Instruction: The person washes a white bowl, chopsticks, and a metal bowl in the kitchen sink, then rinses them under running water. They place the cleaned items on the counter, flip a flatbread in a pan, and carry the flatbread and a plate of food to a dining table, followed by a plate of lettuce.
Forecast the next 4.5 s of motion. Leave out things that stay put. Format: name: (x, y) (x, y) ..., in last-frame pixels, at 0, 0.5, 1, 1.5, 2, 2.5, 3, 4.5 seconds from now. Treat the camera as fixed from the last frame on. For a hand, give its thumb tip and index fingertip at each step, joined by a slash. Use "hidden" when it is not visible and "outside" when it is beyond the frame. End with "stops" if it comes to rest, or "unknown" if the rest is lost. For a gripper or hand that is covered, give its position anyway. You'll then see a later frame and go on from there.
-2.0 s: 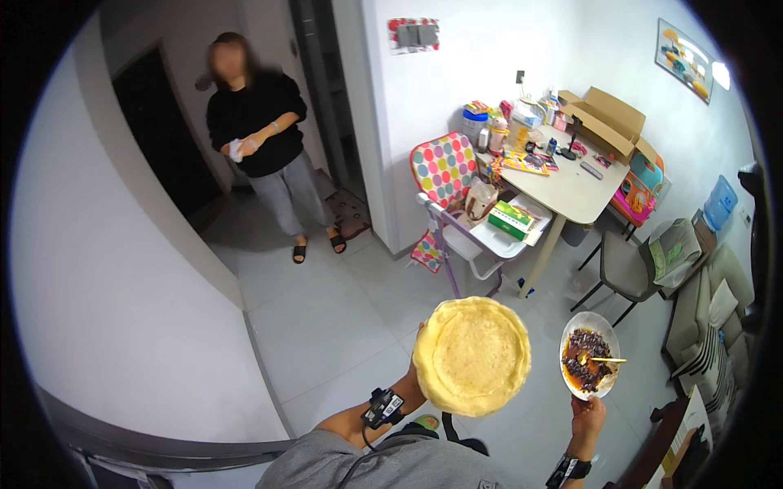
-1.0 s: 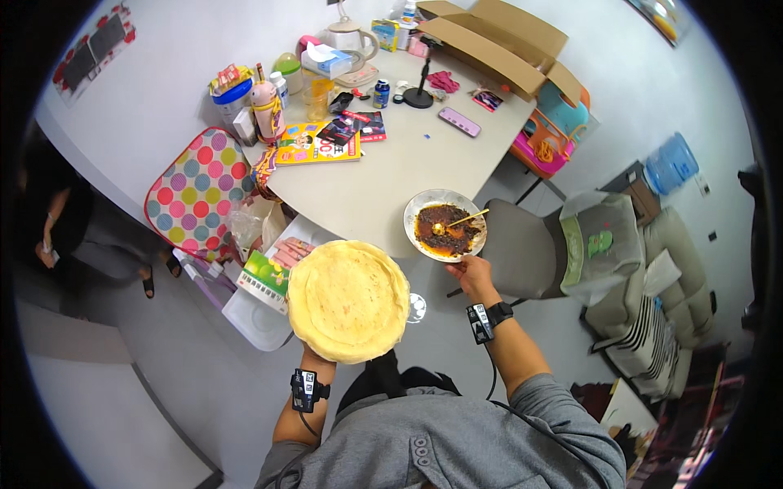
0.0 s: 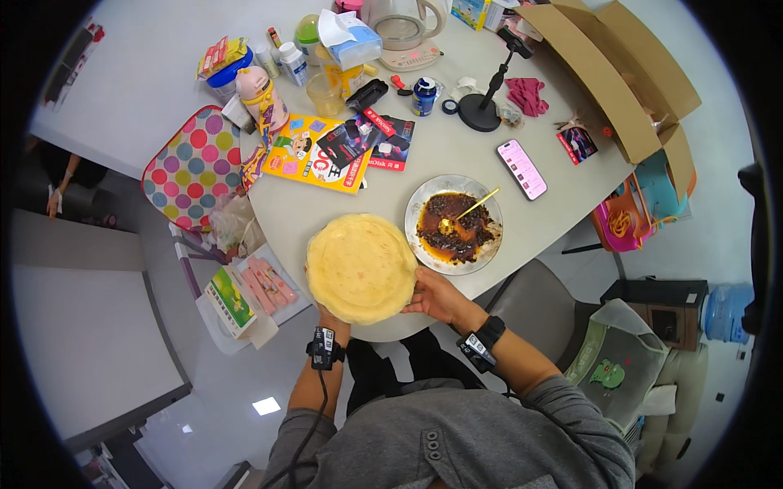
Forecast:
left hand: (319, 269)/(339, 255) (295, 277)/(316, 265) (266, 315)/(297, 291) (235, 445)/(245, 452) outside/(241, 485) outside outside (123, 481)/(125, 479)
right hand: (415, 271)/(400, 268) (410, 266)/(395, 258) (430, 272)/(420, 276) (292, 353)/(310, 363) (218, 440)/(218, 433) (176, 442)/(176, 438) (156, 465)/(155, 467) (125, 481)/(127, 480)

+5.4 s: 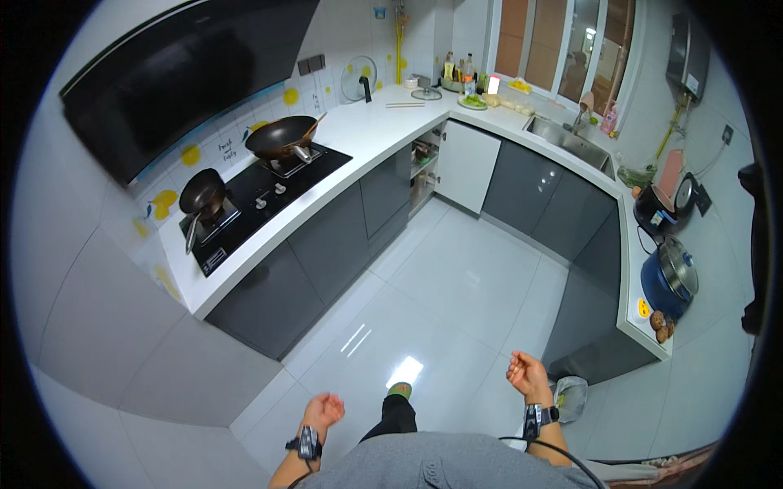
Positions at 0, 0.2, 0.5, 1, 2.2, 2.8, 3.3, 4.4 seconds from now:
plate of green lettuce: (472, 103) (472, 103) (472, 103) (472, 103) (471, 101) (440, 92) (416, 218) outside
left hand: (325, 394)/(329, 396) (337, 313)/(340, 315) (409, 245)/(412, 248) (411, 194)/(417, 195) (423, 150)/(426, 151) (431, 163)/(434, 163) (472, 270)/(462, 268) outside
right hand: (520, 354)/(514, 355) (513, 313)/(508, 316) (514, 278)/(510, 281) (508, 167)/(504, 169) (477, 119)/(475, 121) (456, 109)/(453, 112) (413, 201)/(415, 207) outside

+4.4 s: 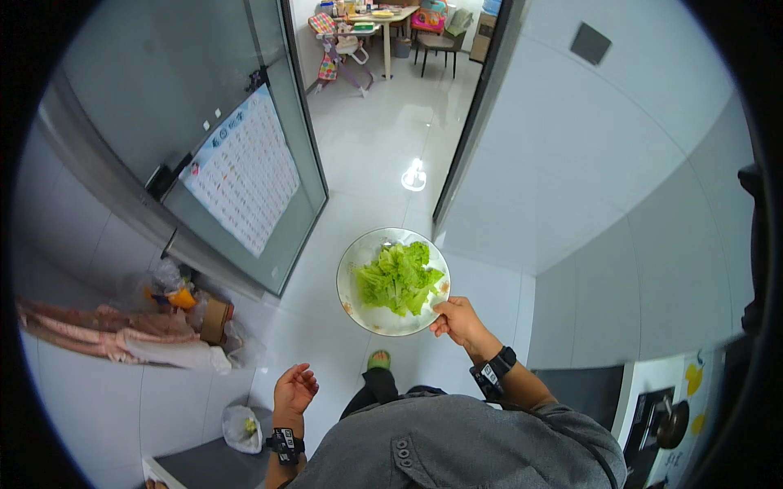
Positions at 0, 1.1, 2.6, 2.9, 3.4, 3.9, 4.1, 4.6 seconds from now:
plate of green lettuce: (394, 281) (390, 59) (420, 21) (419, 18) (413, 16) (404, 16) (396, 16) (388, 17)
left hand: (294, 365)/(305, 367) (328, 117)/(334, 118) (375, 30)/(378, 32) (385, 21)/(388, 23) (385, 20)/(386, 27) (375, 18)/(377, 21) (374, 15)/(375, 18) (377, 13)/(378, 14)
right hand: (436, 305)/(429, 308) (408, 79)/(406, 82) (428, 28)/(428, 29) (428, 25)/(428, 26) (423, 21)/(421, 22) (415, 20)/(414, 21) (408, 21)/(406, 23) (397, 26)/(396, 27)

